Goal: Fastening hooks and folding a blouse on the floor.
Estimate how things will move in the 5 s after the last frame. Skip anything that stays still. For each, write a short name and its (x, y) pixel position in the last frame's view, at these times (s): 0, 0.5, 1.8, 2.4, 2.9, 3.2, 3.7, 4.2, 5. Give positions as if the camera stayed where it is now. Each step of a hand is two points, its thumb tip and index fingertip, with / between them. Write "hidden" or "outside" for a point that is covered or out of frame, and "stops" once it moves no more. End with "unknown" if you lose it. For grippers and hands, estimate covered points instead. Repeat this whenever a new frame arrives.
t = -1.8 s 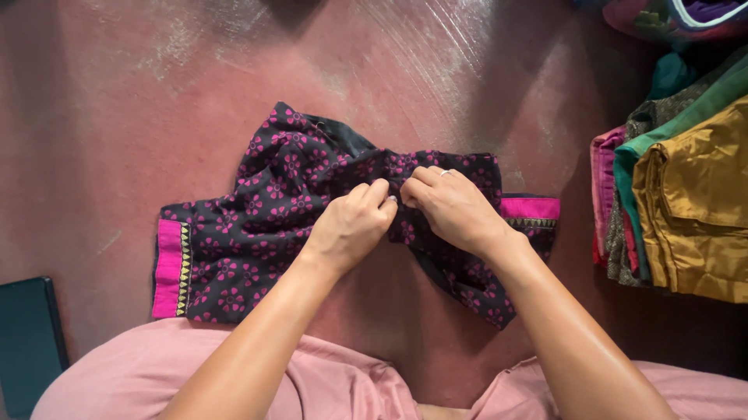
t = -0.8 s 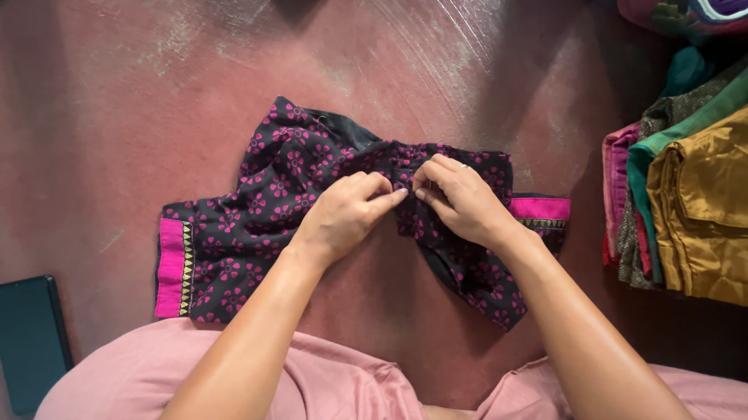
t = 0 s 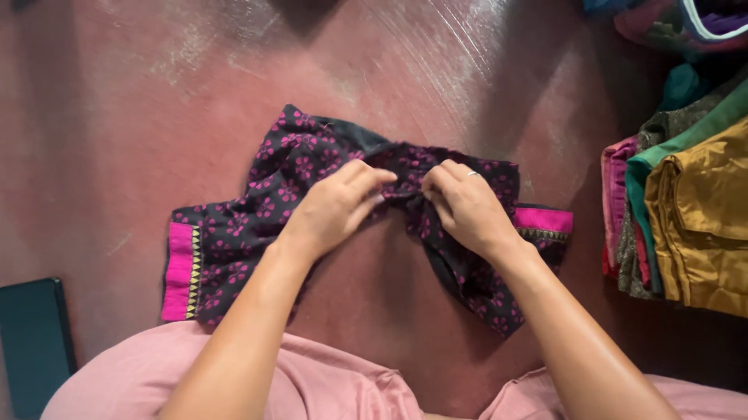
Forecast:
black blouse with pink flowers and cuffs: (374, 169) (376, 163) (381, 157) (386, 165) stops
left hand: (385, 205)/(394, 179) (392, 212)/(397, 198) (392, 191)/(384, 183) (388, 213)/(408, 197) (388, 216)/(404, 197) (382, 211)/(399, 197) (402, 209)/(412, 195) (381, 219)/(402, 206) (377, 209)/(397, 190)
right hand: (430, 198)/(429, 191) (416, 224)/(427, 206) (428, 204)/(425, 186) (423, 206)/(428, 180) (428, 211)/(412, 164) (430, 211)/(410, 164) (430, 210)/(411, 161) (430, 211)/(410, 163) (434, 207)/(429, 153)

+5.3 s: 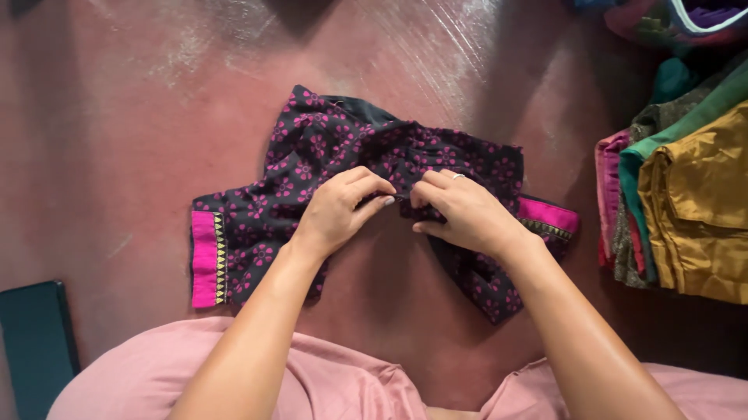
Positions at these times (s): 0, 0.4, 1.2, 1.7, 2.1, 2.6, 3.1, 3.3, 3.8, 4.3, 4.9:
black blouse with pink flowers and cuffs: (383, 161) (383, 159) (383, 161) (381, 163) (380, 164) (379, 160) (379, 161) (379, 161) (380, 162) (384, 162) (399, 171)
left hand: (389, 201)/(389, 191) (392, 193)/(389, 186) (398, 198)/(395, 189) (396, 202)/(393, 194) (395, 204)/(393, 194) (387, 188)/(385, 183) (395, 198)/(389, 191) (395, 201)/(390, 195) (395, 207)/(394, 200) (396, 208)/(394, 199) (244, 230)/(197, 200)
right hand: (417, 233)/(419, 210) (418, 217)/(414, 203) (415, 204)/(419, 196) (417, 198)/(422, 192) (420, 193)/(422, 185) (416, 203)/(419, 197) (414, 205)/(417, 198) (413, 205)/(416, 198) (417, 203)/(419, 196) (417, 202)/(430, 193) (559, 225)/(586, 171)

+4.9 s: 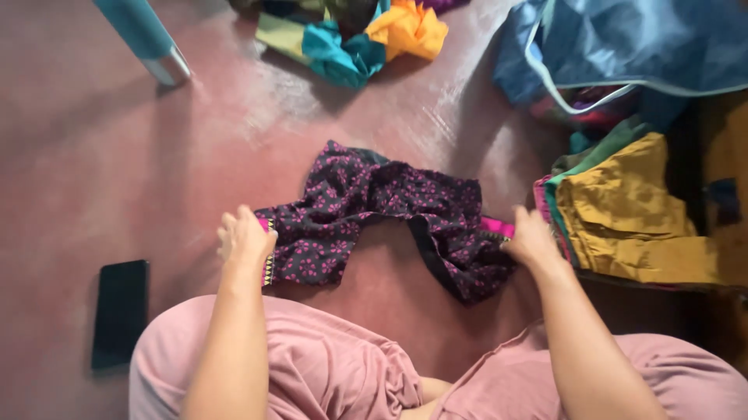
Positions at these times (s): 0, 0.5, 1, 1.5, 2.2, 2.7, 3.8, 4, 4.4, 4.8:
black blouse with pink flowers and cuffs: (386, 198) (399, 189) (444, 212) (433, 240) (466, 196) (464, 220) (436, 203) (420, 193) stops
left hand: (274, 235)/(246, 211) (283, 204)/(270, 203) (322, 99)/(317, 85) (443, 78)/(464, 86) (501, 36)/(469, 41) (466, 9)/(450, 26) outside outside outside (358, 42)/(344, 40)
right hand: (505, 245)/(516, 205) (506, 230)/(509, 220) (642, 119)/(665, 69) (472, 112)/(476, 97) (555, 65)/(553, 36) (549, 89)/(588, 21) (498, 157)/(526, 146) (495, 178)/(511, 171) (515, 145)/(532, 129) (503, 175)/(494, 156)

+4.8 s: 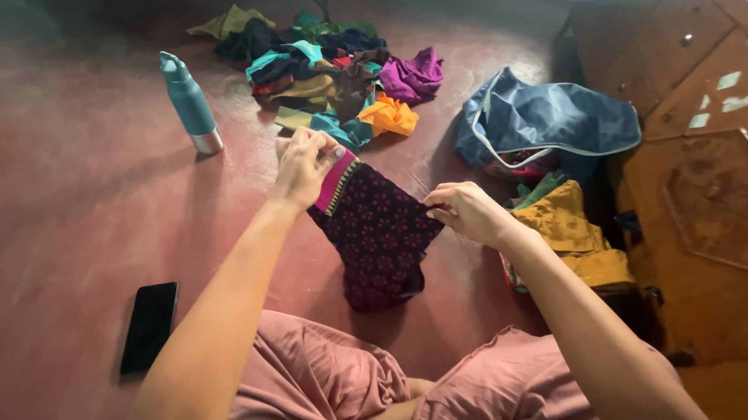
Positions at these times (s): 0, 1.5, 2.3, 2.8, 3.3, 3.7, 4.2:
black blouse with pink flowers and cuffs: (380, 228) (373, 263) (375, 269) (385, 253) (389, 252) (382, 263) (383, 262)
left hand: (342, 151)/(334, 151) (325, 284)/(318, 264) (319, 284)/(320, 260) (331, 284)/(311, 278) (338, 284)/(325, 283) (334, 271)/(325, 271) (364, 245)/(351, 247)
right hand: (430, 215)/(423, 205) (387, 318)/(384, 310) (426, 220)/(425, 219) (354, 275)/(357, 247) (362, 285)/(365, 256) (368, 313)/(365, 287) (404, 261)/(393, 270)

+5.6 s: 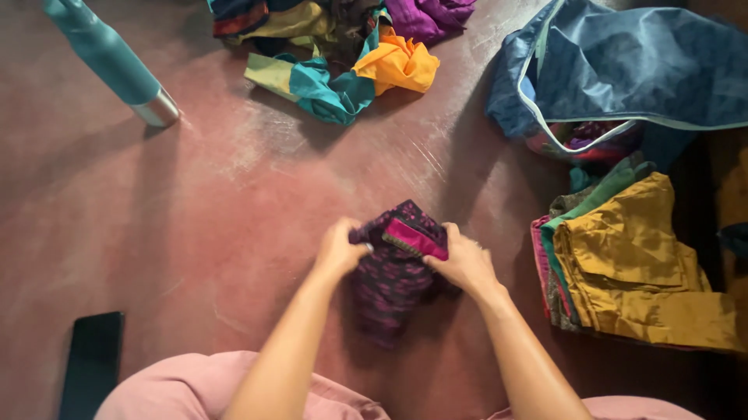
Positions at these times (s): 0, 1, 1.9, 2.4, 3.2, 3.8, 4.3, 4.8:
black blouse with pink flowers and cuffs: (395, 266) (363, 245) (367, 249) (369, 243) (369, 249) (367, 240) (369, 249) (371, 255)
left hand: (368, 249)/(358, 230) (330, 258)/(319, 231) (336, 269)/(332, 256) (411, 299)/(405, 275) (352, 288)/(339, 256) (339, 263)/(334, 238) (357, 272)/(330, 233) (354, 274)/(335, 262)
right hand: (428, 259)/(449, 218) (391, 294)/(401, 288) (401, 217)/(401, 207) (397, 207)/(396, 196) (373, 312)/(368, 289) (354, 290)/(361, 273) (374, 275)/(376, 232) (404, 258)/(420, 240)

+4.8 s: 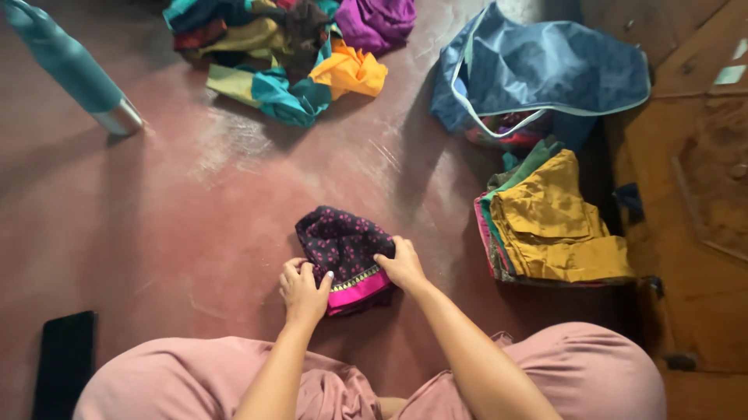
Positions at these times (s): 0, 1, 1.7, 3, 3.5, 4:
black blouse with pink flowers and cuffs: (345, 257) (609, 166) (539, 230) (539, 208) (534, 204) (538, 198)
left hand: (330, 275)/(312, 266) (506, 187)/(495, 189) (515, 210)/(497, 195) (519, 220)/(493, 225) (506, 181)/(495, 180) (530, 182)/(493, 170)
right hand: (375, 257)/(388, 240) (566, 169)/(570, 140) (575, 228)/(603, 214) (525, 269)/(532, 231) (534, 228)/(549, 211) (496, 256)/(502, 231)

